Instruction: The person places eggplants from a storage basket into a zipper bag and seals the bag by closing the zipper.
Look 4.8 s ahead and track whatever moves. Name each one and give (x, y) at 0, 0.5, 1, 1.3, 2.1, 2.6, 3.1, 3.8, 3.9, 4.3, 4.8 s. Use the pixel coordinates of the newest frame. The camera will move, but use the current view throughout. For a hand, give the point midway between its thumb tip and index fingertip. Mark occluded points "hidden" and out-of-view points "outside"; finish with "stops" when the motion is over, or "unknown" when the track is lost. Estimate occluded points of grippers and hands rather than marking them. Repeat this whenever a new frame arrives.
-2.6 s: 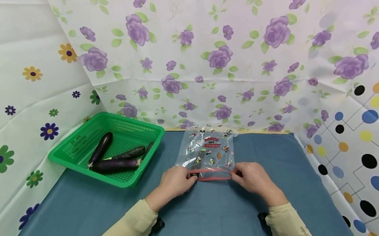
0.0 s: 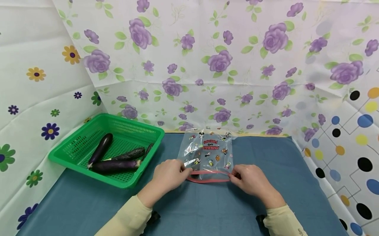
left hand: (185, 172) (180, 158) (166, 150) (158, 147) (143, 144) (136, 143) (132, 144) (130, 152) (130, 153) (129, 159) (124, 162)

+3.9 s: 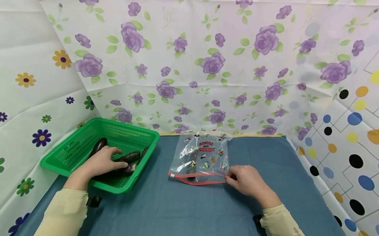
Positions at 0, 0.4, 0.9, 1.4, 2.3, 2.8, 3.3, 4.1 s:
large purple eggplant: (115, 171) (114, 171) (113, 171) (114, 170) (118, 164) (118, 161) (122, 159) (127, 152)
left hand: (125, 157) (124, 163) (119, 166) (118, 169) (123, 164) (125, 158) (128, 156) (131, 145)

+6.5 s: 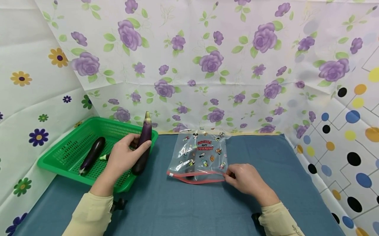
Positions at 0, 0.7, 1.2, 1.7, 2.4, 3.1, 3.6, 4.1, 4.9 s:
large purple eggplant: (143, 147) (151, 149) (155, 151) (158, 153) (164, 158) (169, 163) (174, 167) (177, 171) (182, 180)
left hand: (147, 139) (153, 142) (157, 143) (161, 145) (167, 150) (173, 156) (177, 160) (181, 165) (187, 175)

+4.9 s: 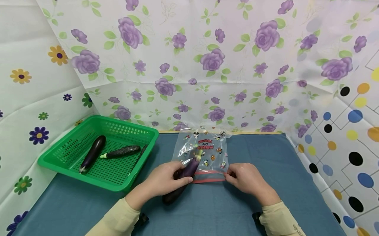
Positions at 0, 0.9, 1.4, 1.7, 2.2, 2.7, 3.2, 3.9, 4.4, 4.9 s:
large purple eggplant: (182, 179) (185, 188) (186, 193) (186, 195) (185, 195) (183, 194) (182, 193) (183, 191) (185, 188) (188, 185)
left hand: (187, 174) (192, 184) (192, 190) (193, 191) (189, 193) (189, 190) (187, 189) (186, 188) (189, 182) (189, 183)

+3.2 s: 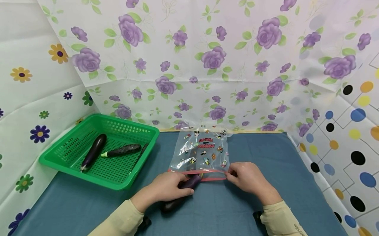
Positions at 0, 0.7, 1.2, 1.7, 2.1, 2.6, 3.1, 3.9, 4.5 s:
large purple eggplant: (183, 192) (184, 190) (186, 186) (189, 184) stops
left hand: (187, 188) (186, 186) (189, 181) stops

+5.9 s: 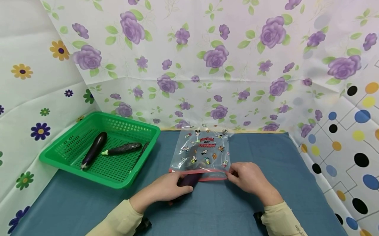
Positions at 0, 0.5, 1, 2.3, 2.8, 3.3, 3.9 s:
large purple eggplant: (192, 178) (196, 178) (197, 177) (194, 172) (198, 172) stops

